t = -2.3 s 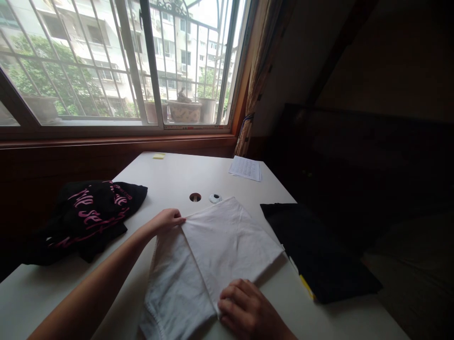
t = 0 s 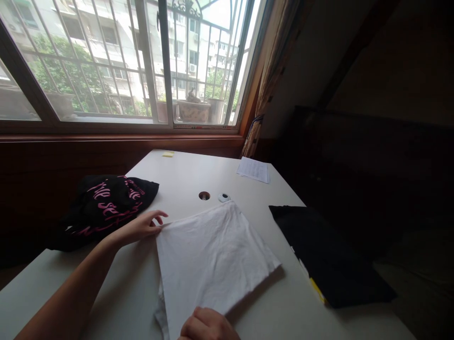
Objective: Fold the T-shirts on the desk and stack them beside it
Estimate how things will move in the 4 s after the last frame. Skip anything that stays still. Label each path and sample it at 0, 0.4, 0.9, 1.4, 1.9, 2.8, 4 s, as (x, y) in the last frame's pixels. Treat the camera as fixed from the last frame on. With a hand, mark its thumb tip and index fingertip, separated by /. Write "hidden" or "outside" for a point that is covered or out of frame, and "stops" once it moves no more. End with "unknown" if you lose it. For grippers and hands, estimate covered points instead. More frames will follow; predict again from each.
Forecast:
white T-shirt: (209, 261) (206, 262) (204, 264) (205, 264) (207, 263) (222, 243) (219, 227)
left hand: (164, 228)/(167, 219) (158, 221)/(163, 210) (154, 226)/(160, 217) (202, 248)/(207, 228) (187, 241)/(190, 222) (186, 243)/(196, 238) (179, 255)/(189, 245)

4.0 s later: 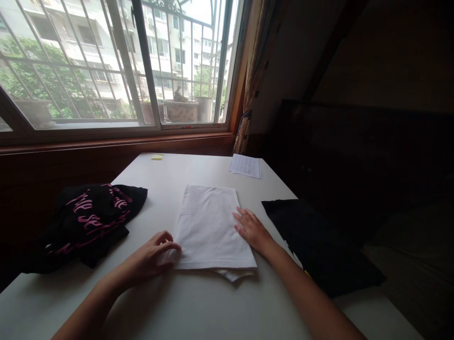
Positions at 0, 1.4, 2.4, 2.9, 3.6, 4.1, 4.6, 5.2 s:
white T-shirt: (211, 230) (209, 225) (207, 233) (207, 234) (208, 236) (209, 238) (214, 268) (212, 263)
left hand: (171, 263)/(181, 252) (170, 238)/(172, 224) (173, 243)/(172, 228) (169, 250)/(172, 235) (183, 254)/(192, 244) (183, 262)/(189, 259) (193, 259)/(201, 257) (195, 216)/(192, 204)
right hand: (237, 227)/(233, 216) (249, 239)/(244, 234) (246, 276)/(236, 270) (244, 284)/(234, 284) (245, 274)/(240, 272) (253, 279)/(246, 279) (274, 298)/(268, 305) (265, 283)/(258, 289)

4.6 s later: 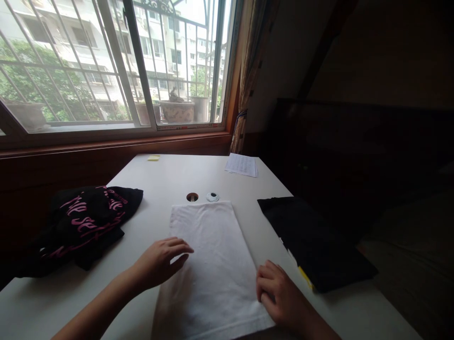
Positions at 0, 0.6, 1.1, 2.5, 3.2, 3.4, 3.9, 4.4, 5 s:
left hand: (187, 258)/(195, 256) (191, 216)/(188, 204) (188, 216)/(187, 205) (177, 212)/(177, 203) stops
right hand: (268, 294)/(263, 301) (259, 279)/(252, 286) (197, 224)/(198, 209) (240, 213)/(238, 206) (244, 212)/(243, 200) (244, 213)/(240, 201) (251, 210)/(243, 197) (250, 207)/(241, 191) (249, 207)/(240, 192)

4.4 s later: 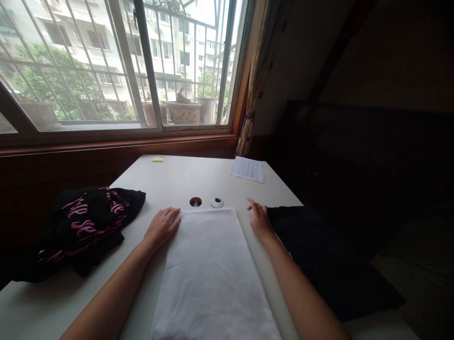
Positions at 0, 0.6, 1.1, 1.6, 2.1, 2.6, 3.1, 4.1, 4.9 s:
right hand: (256, 216)/(247, 198) (255, 215)/(245, 199) (254, 214)/(245, 202) (254, 213)/(246, 202) (252, 214)/(246, 211) (252, 214)/(247, 212) (252, 214)/(246, 211) (251, 216)/(238, 211) (240, 243)/(239, 220)

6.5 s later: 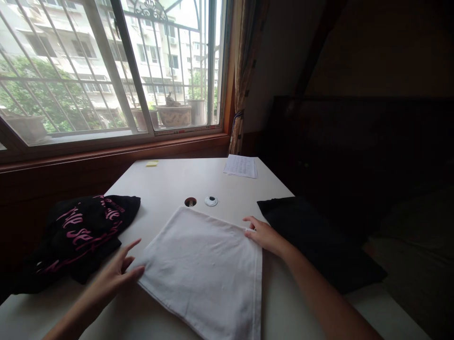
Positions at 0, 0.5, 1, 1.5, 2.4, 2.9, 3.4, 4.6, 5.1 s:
white T-shirt: (208, 270) (232, 271) (209, 260) (204, 267) (216, 269) (214, 270) (239, 272) (360, 244) (323, 245)
left hand: (145, 261)/(139, 241) (179, 238)/(175, 223) (151, 308)/(147, 279) (162, 298)/(168, 280) (167, 328)/(172, 275) (174, 243)/(166, 225) (204, 232)/(196, 213) (273, 191)/(264, 174) (265, 205)/(250, 193)
right hand: (247, 232)/(243, 222) (288, 268)/(282, 254) (230, 211)/(226, 204) (221, 248)/(215, 246) (239, 246)/(238, 224) (254, 284)/(250, 250) (282, 295)/(274, 278) unknown

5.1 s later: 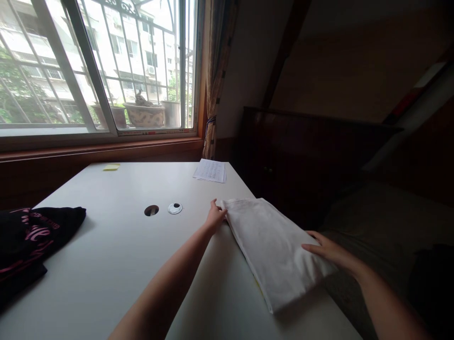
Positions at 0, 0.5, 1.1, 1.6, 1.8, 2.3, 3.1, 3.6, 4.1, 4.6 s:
left hand: (228, 210)/(216, 198) (222, 207)/(214, 196) (226, 218)/(221, 202) (223, 217)/(223, 206) (222, 216)/(224, 207) (238, 232)/(239, 218) (208, 229)/(206, 215) (148, 238)/(148, 223) (113, 262)/(114, 242) (110, 262)/(113, 243)
right hand: (304, 242)/(300, 233) (304, 245)/(304, 237) (306, 247)/(307, 237) (274, 264)/(270, 244) (268, 275)/(262, 252) (263, 236)/(263, 223) (224, 219)/(225, 206) (228, 247)/(229, 229) (216, 278)/(218, 252) (169, 264)/(176, 239)

